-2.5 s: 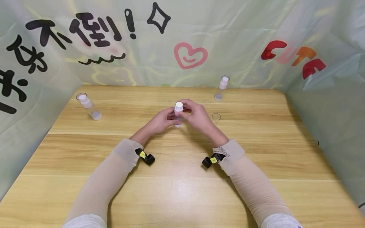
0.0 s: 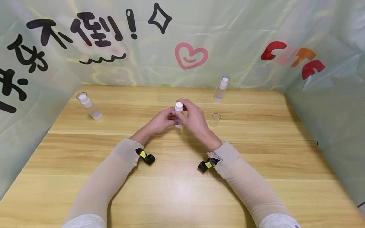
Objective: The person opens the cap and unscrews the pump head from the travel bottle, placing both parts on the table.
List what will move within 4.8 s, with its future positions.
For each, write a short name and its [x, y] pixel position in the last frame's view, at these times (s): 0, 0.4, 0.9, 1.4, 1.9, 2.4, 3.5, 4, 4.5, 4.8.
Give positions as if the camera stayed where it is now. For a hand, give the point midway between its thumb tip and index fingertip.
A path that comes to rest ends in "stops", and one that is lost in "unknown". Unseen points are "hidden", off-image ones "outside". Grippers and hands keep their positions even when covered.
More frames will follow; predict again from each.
white pump head: [179, 108] [180, 107] [180, 107] [180, 107] [180, 107] [180, 107] [180, 107] [180, 107] [182, 103] [185, 101]
right hand: [178, 107] [180, 107] [179, 107] [180, 107] [181, 102] [179, 105] [179, 107] [179, 107] [183, 103] [186, 100]

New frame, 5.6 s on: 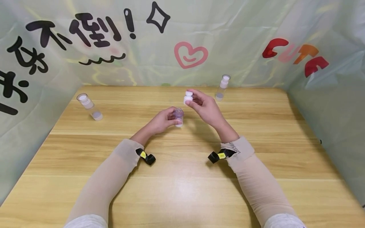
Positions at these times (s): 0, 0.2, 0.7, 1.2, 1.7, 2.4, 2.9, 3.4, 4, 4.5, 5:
white pump head: [188, 98] [190, 97] [195, 97] [203, 98] [207, 99] [219, 100] [225, 105] [228, 108] [232, 111] [231, 116] [231, 119]
right hand: [189, 96] [191, 95] [197, 96] [203, 96] [209, 97] [220, 96] [227, 102] [231, 104] [235, 108] [234, 114] [233, 117]

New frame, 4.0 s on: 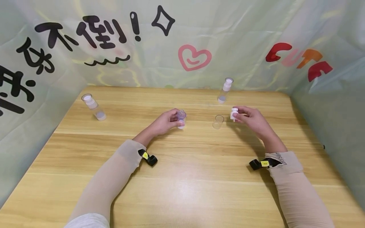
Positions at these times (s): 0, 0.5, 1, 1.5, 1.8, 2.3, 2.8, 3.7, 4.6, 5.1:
white pump head: [234, 114] [233, 119] [234, 122] stops
left hand: [187, 120] [187, 120] [187, 120] [187, 120] [187, 120] [187, 120] [188, 121] [186, 121] [171, 121] [153, 117]
right hand: [238, 111] [236, 116] [236, 120] [236, 121] [236, 120] [236, 120] [237, 120] [238, 117] [233, 110] [231, 109]

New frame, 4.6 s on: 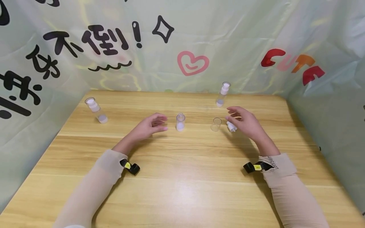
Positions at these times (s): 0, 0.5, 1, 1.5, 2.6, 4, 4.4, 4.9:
capped clear pump bottle: [96, 110] [96, 110] [96, 110] [96, 110] [96, 110] [97, 110] [99, 113] [102, 117]
left hand: [170, 123] [153, 119] [132, 116] [115, 116] [90, 110] [103, 114] [105, 118] [108, 122]
right hand: [230, 113] [228, 112] [218, 111] [204, 112] [171, 115] [147, 118] [139, 120] [130, 123]

